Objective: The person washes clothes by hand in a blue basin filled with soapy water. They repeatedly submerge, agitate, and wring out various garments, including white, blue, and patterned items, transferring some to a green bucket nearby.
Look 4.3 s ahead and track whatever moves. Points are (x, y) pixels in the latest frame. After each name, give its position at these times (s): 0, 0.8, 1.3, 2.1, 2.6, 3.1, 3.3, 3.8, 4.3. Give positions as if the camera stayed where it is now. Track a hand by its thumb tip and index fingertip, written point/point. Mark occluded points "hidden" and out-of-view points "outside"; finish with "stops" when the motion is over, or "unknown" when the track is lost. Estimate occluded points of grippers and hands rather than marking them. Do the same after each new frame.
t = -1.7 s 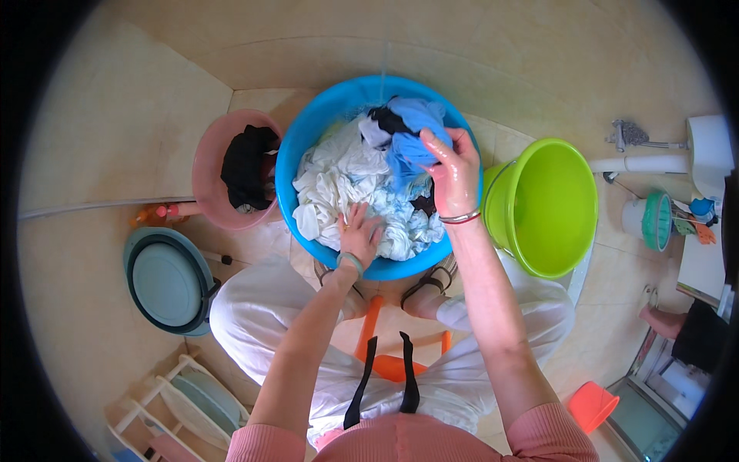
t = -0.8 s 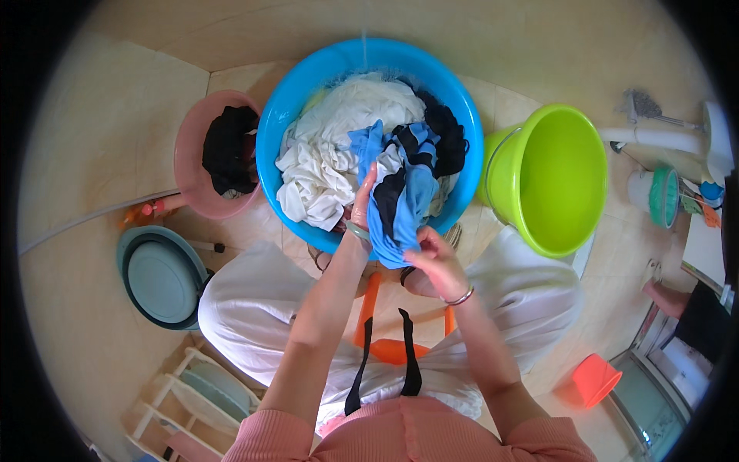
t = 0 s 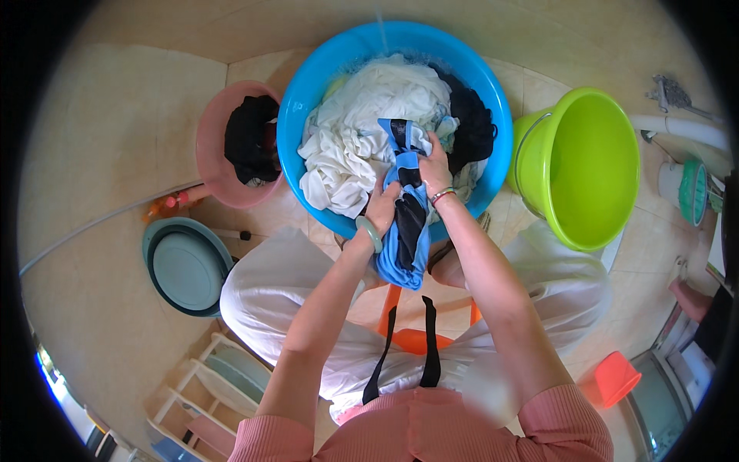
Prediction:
blue, black and white garment: (404, 202) (404, 210) (408, 208) (398, 202) (388, 168) (381, 123) (401, 124) (360, 104) (443, 159)
left hand: (394, 177)/(391, 171) (371, 170)/(414, 173) (402, 157)/(429, 158) (437, 172)/(396, 145) (363, 108)/(392, 111) (331, 99)/(380, 82) (360, 111)/(385, 96) (408, 155)/(384, 123) (439, 216)/(431, 163)
right hand: (407, 154)/(419, 131) (473, 128)/(432, 111) (410, 110)/(395, 94) (379, 101)/(383, 115) (374, 168)/(358, 130) (386, 168)/(392, 116) (437, 90)/(424, 85) (414, 104)/(390, 110) (403, 149)/(389, 129)

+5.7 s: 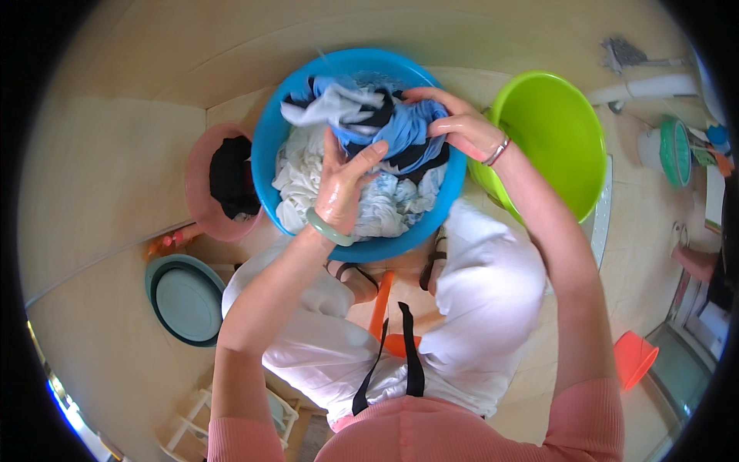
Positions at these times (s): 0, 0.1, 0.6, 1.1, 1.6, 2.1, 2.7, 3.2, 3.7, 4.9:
blue, black and white garment: (379, 125) (403, 106) (528, 144) (515, 124) hidden hidden hidden hidden hidden hidden
large white garment: (306, 173) (306, 173) (306, 173) (306, 173) (306, 173) (323, 140) (322, 139) (311, 125) (310, 146) (304, 149)
left hand: (387, 145)/(357, 115) (432, 144)/(388, 92) (538, 162)/(526, 122) (404, 129)/(407, 108) (346, 183)/(337, 153) (314, 160)/(316, 152) (292, 163)/(301, 165) (317, 173)/(319, 175) (312, 152)/(305, 130) (279, 172)/(271, 154)
right hand: (433, 132)/(409, 103) (471, 135)/(452, 95) (528, 187)/(533, 180) (491, 134)/(481, 129) (359, 153)/(357, 123) (383, 133)/(373, 124) (398, 191)/(397, 185) (359, 109)/(363, 86) (373, 167)/(372, 145) (365, 162)/(348, 135)

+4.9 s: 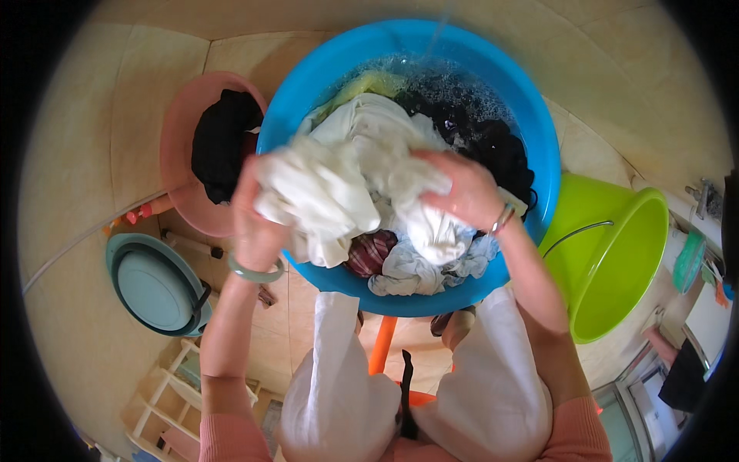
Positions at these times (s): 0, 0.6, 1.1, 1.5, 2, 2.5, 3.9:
large white garment: (364, 179) (402, 172) (405, 195) (384, 205) (393, 201) (402, 186) (400, 179)
left hand: (305, 190)/(296, 156) (389, 102)/(404, 102) (388, 116)/(388, 117) (367, 102)/(395, 106) (373, 123)/(389, 114) (361, 114)/(363, 102) (359, 112)/(353, 100)
right hand: (428, 198)/(417, 151) (428, 189)/(426, 161) (412, 118)/(406, 103) (378, 156)/(378, 139) (361, 124)/(370, 127) (412, 131)/(416, 109) (407, 122)/(417, 90)

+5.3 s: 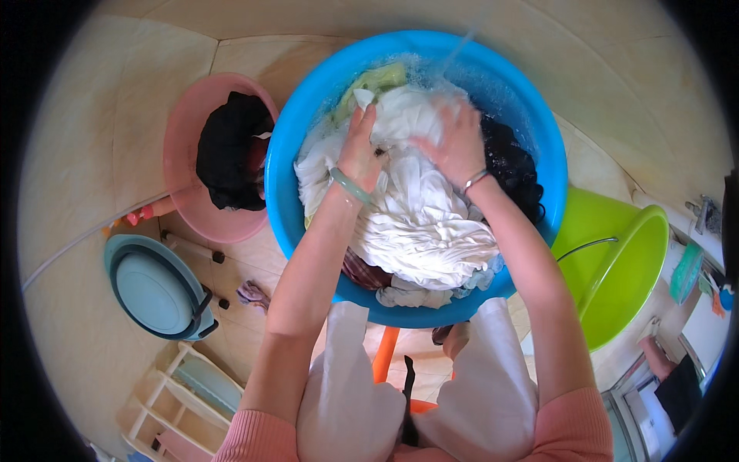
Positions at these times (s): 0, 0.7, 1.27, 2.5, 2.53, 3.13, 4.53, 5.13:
large white garment: (413, 196) (422, 188) (446, 191) (417, 208) (418, 208) (540, 214) (440, 205) (428, 220)
left hand: (375, 109)/(360, 109) (384, 143)/(410, 131) (394, 133)/(438, 127) (468, 284)/(478, 277) (469, 276)/(476, 271) (564, 267)/(587, 162) (449, 154)/(427, 129) (409, 180)/(400, 132)
right hand: (424, 128)/(435, 100) (427, 162)/(436, 115) (472, 133)/(481, 116) (438, 191)/(415, 179) (442, 183)/(417, 174) (553, 231)/(530, 188) (598, 294)/(600, 293) (431, 174)/(448, 119)

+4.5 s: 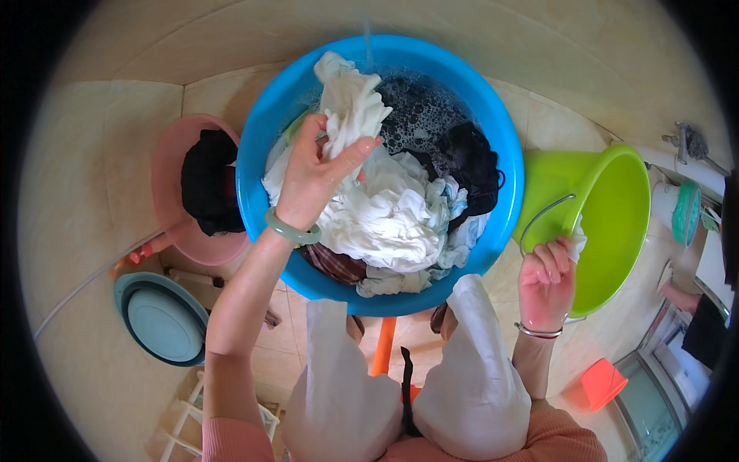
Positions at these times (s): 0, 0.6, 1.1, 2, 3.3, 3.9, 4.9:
large white garment: (375, 191) (386, 210) (387, 203) (378, 199) (381, 217) (393, 203) (368, 210)
white and yellow garment: (286, 150) (286, 150) (286, 150) (286, 150) (286, 150) (286, 150) (320, 145)
left hand: (369, 144)/(352, 127) (361, 177)/(343, 136) (344, 139)/(333, 122) (315, 131)/(337, 132) (300, 121)/(321, 123) (334, 112)/(342, 102) (390, 129)/(398, 135)
right hand: (573, 246)/(572, 243) (377, 167)/(379, 114) (364, 111)/(376, 101) (333, 127)/(340, 128) (316, 157)/(325, 155) (380, 116)/(382, 105) (409, 103)/(417, 103)

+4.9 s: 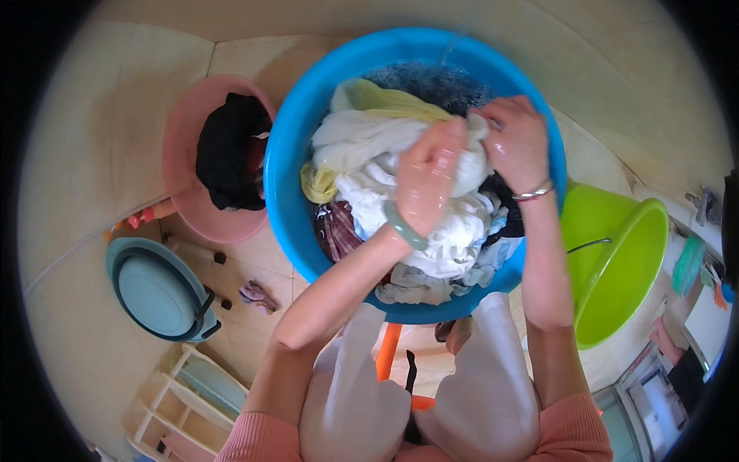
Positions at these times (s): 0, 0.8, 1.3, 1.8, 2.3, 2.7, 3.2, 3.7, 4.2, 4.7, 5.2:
white and yellow garment: (387, 133) (406, 106) (384, 148) (376, 137) (385, 120) (395, 127) (388, 138) (395, 118) (393, 122) (407, 139) (395, 121)
left hand: (465, 135)/(469, 142) (377, 126)/(367, 97) (382, 88)/(412, 90) (373, 114)/(392, 107) (358, 112)/(356, 105) (370, 94)/(395, 93) (370, 96)/(400, 108) (358, 102)/(378, 98) (370, 99)/(372, 88) (372, 91)/(409, 100) (349, 102)/(373, 96)
right hand: (481, 110)/(487, 113) (438, 121)/(441, 103) (360, 242)/(336, 220) (389, 127)/(395, 119) (423, 120)/(427, 102) (387, 180)/(379, 171) (342, 198)/(353, 187) (429, 89)/(437, 89) (412, 120)/(406, 114) (328, 221)/(343, 212) (438, 90)/(446, 88)

